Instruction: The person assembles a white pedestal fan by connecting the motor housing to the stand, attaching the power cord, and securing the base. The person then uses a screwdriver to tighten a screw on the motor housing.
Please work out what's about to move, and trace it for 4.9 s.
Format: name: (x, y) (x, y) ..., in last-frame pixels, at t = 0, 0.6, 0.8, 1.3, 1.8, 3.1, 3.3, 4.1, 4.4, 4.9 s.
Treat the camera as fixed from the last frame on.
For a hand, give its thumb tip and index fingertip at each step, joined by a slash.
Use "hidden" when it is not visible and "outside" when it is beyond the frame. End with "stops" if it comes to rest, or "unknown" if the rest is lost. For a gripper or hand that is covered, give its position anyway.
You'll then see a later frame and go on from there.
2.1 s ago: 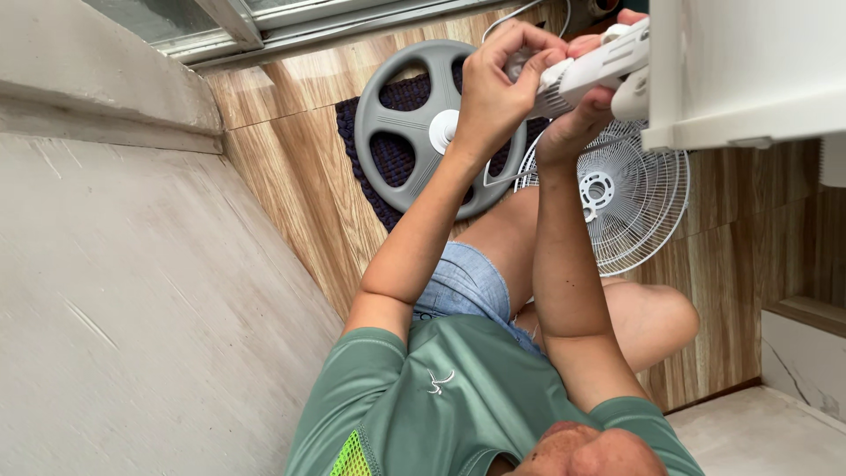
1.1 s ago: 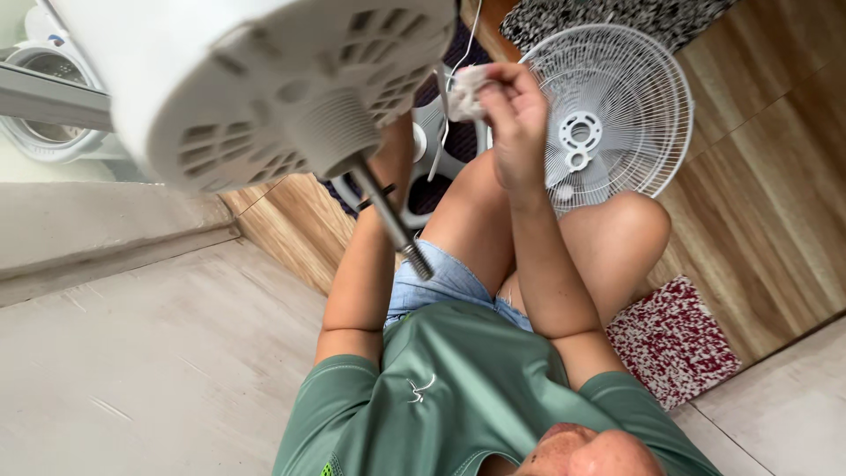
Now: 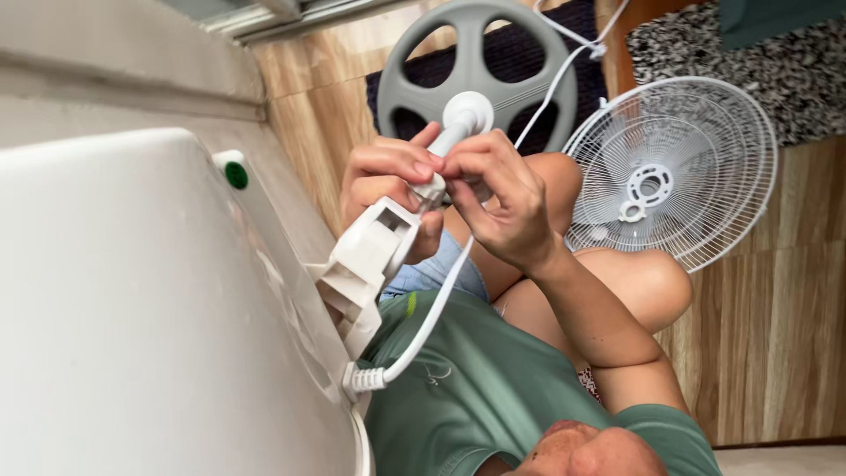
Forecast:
white wet wipe: (473, 188) (454, 190) (450, 190) (451, 194) (448, 193) (459, 203) (459, 193) (460, 204) (459, 215) (448, 207)
left hand: (447, 213)/(412, 196) (434, 226)/(403, 211) (436, 228)/(405, 213) (438, 228)/(406, 213) (434, 228)/(405, 208) (432, 237)/(401, 217) (426, 236)/(398, 217) (431, 230)/(404, 209) (437, 227)/(406, 205) (439, 224)/(407, 206)
right hand: (448, 178)/(448, 170) (440, 194)/(453, 173) (441, 188)/(440, 187) (442, 189)/(439, 188) (446, 177)/(444, 177) (432, 202)/(436, 197) (450, 197)/(442, 195) (434, 208)/(452, 189) (445, 202)/(443, 202) (454, 196)/(456, 204)

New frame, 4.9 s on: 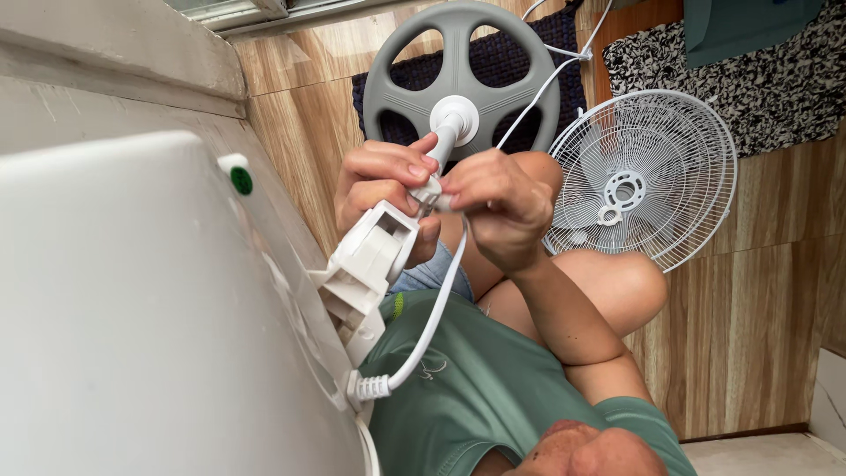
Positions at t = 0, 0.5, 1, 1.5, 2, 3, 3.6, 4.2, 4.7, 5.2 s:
white wet wipe: (449, 202) (450, 200) (473, 205) (469, 209) (463, 212) (461, 213) (471, 174) (460, 157) (452, 135) (481, 120)
left hand: (448, 219)/(414, 201) (447, 221)/(411, 202) (453, 218)/(417, 200) (451, 219)/(416, 201) (454, 218)/(420, 201) (449, 222)/(414, 198) (449, 237)/(411, 217) (450, 233)/(414, 212) (445, 241)/(404, 219) (506, 149)/(457, 122)
right hand: (454, 192)/(459, 199) (458, 193)/(455, 195) (440, 203)/(457, 187) (443, 205)/(450, 197) (445, 205)/(446, 196) (434, 208)/(445, 209) (463, 179)/(453, 172) (445, 169)/(424, 145) (462, 139)/(442, 128) (480, 114)/(480, 107)

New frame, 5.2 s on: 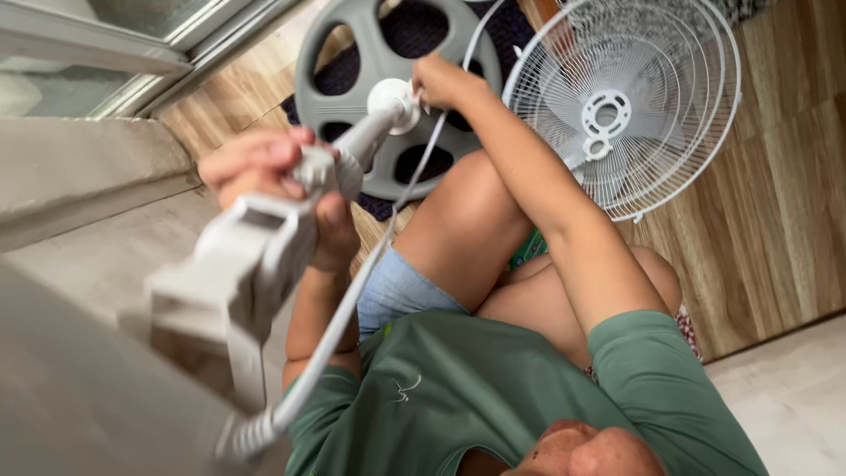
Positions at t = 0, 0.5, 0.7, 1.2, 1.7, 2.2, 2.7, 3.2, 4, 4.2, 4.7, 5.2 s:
white wet wipe: (420, 98) (492, 122) (446, 82) (433, 25) (474, 47) (465, 124) (431, 120) (402, 121) (317, 89) (349, 102) (346, 88) (342, 73)
left hand: (342, 198)/(293, 179) (400, 33)/(330, 21) (400, 14)/(317, 8) (378, 15)/(318, 19) (395, 7)/(331, 15) (415, 4)/(357, 6) (357, 124)/(334, 88) (425, 151)/(404, 123) (358, 113)/(324, 94) (364, 133)/(358, 123) (373, 36)/(377, 28) (338, 102)/(332, 81)
right hand: (418, 92)/(415, 85) (491, 122)/(485, 111) (455, 102)/(450, 91) (428, 53)/(433, 16) (472, 76)/(483, 40) (463, 150)/(476, 127) (422, 146)/(416, 121) (415, 145)/(407, 120) (422, 129)/(421, 110) stops

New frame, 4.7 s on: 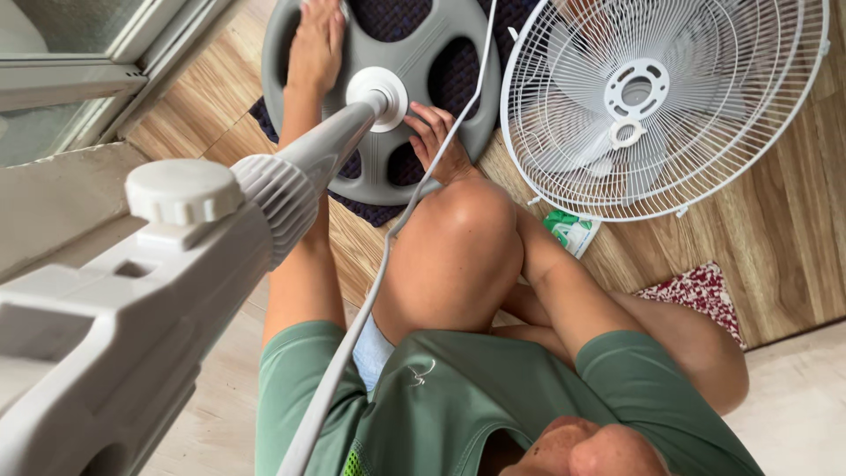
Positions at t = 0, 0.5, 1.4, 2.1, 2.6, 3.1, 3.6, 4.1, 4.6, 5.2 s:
white wet wipe: (316, 86) (307, 71) hidden hidden (525, 179) (395, 331) hidden hidden hidden hidden
white power cord: (390, 238) (390, 238) (390, 238) (422, 238) outside hidden hidden hidden hidden hidden
left hand: (336, 19)/(341, 4) (308, 107)/(295, 83) (463, 176)/(461, 170) (409, 172)/(411, 167) (396, 248)/(398, 235) (391, 325)/(372, 320) (337, 353)/(347, 328) (314, 200)/(331, 199) (348, 183)/(349, 164) (340, 198)/(322, 171)
right hand: (413, 135)/(407, 115) (414, 135)/(405, 118) (467, 192)/(469, 173) (502, 179)/(507, 163) (538, 177)/(531, 170) (413, 353)/(424, 339) (346, 462)/outside (302, 415)/(299, 473) (337, 281)/(340, 287) (337, 267)/(343, 242)

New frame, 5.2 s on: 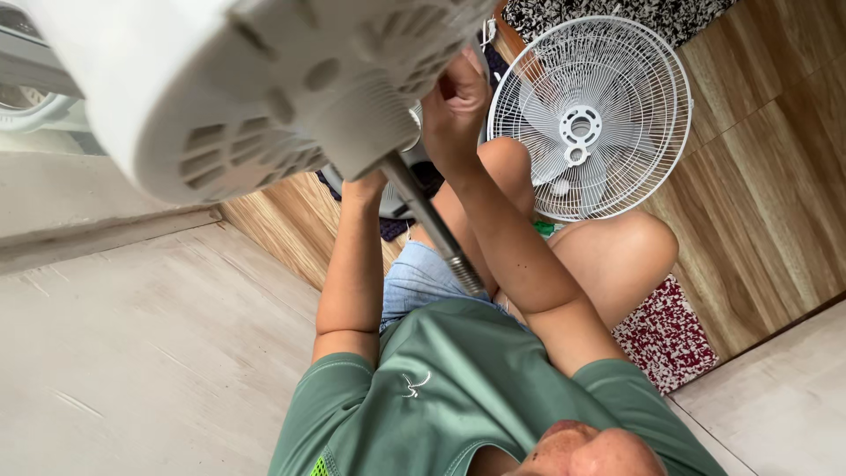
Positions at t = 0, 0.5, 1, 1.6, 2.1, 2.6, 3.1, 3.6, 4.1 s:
white power cord: hidden hidden hidden hidden hidden hidden hidden (440, 147) (438, 182)
left hand: (392, 122)/(384, 100) (396, 123)/(379, 99) (419, 126)/(412, 107) (416, 129)/(415, 117) (411, 128)/(416, 123) (413, 131)/(416, 125) (410, 114)/(415, 105) (377, 95)/(376, 59) (307, 159)/(161, 5)
right hand: (416, 69)/(416, 70) (415, 106)/(418, 97) (430, 107)/(439, 100) (431, 156)/(438, 149) (455, 138)/(462, 133) (455, 132)/(462, 126) (426, 127)/(432, 121) (470, 134)/(485, 125) (416, 100)/(446, 87)

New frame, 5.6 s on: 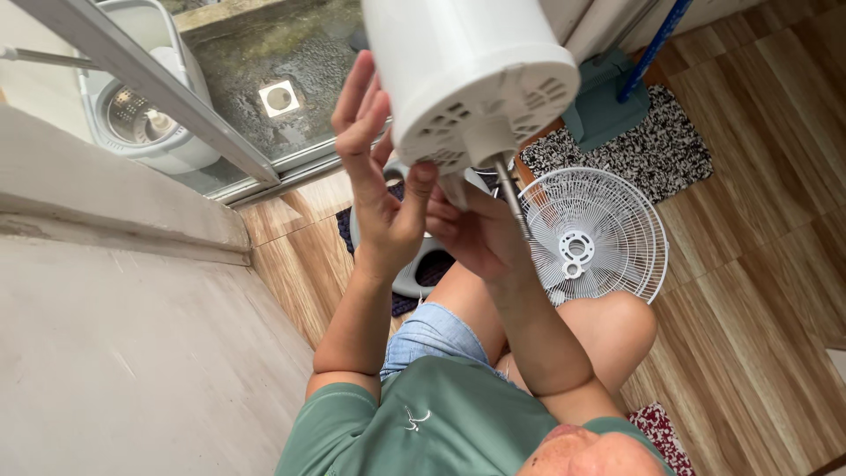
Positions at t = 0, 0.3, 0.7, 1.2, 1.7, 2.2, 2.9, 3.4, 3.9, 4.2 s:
white wet wipe: (453, 189) (544, 168) (546, 152) (538, 126) (545, 73) (541, 19) (522, 156) (460, 159) (478, 156) (482, 186)
left hand: (428, 162)/(386, 109) (429, 163)/(382, 98) (457, 145)/(356, 26) (446, 133)/(358, 30) (445, 127)/(350, 27) (446, 125)/(362, 33) (428, 140)/(363, 41) (432, 136)/(372, 37) stops
right hand: (465, 180)/(442, 177) (545, 183)/(553, 161) (525, 119)/(531, 118) (537, 121)/(543, 123) (525, 71)/(540, 70) (529, 56)/(552, 39) (495, 138)/(504, 138) (464, 166)/(465, 162) (486, 147)/(469, 142) (498, 163)/(476, 166)

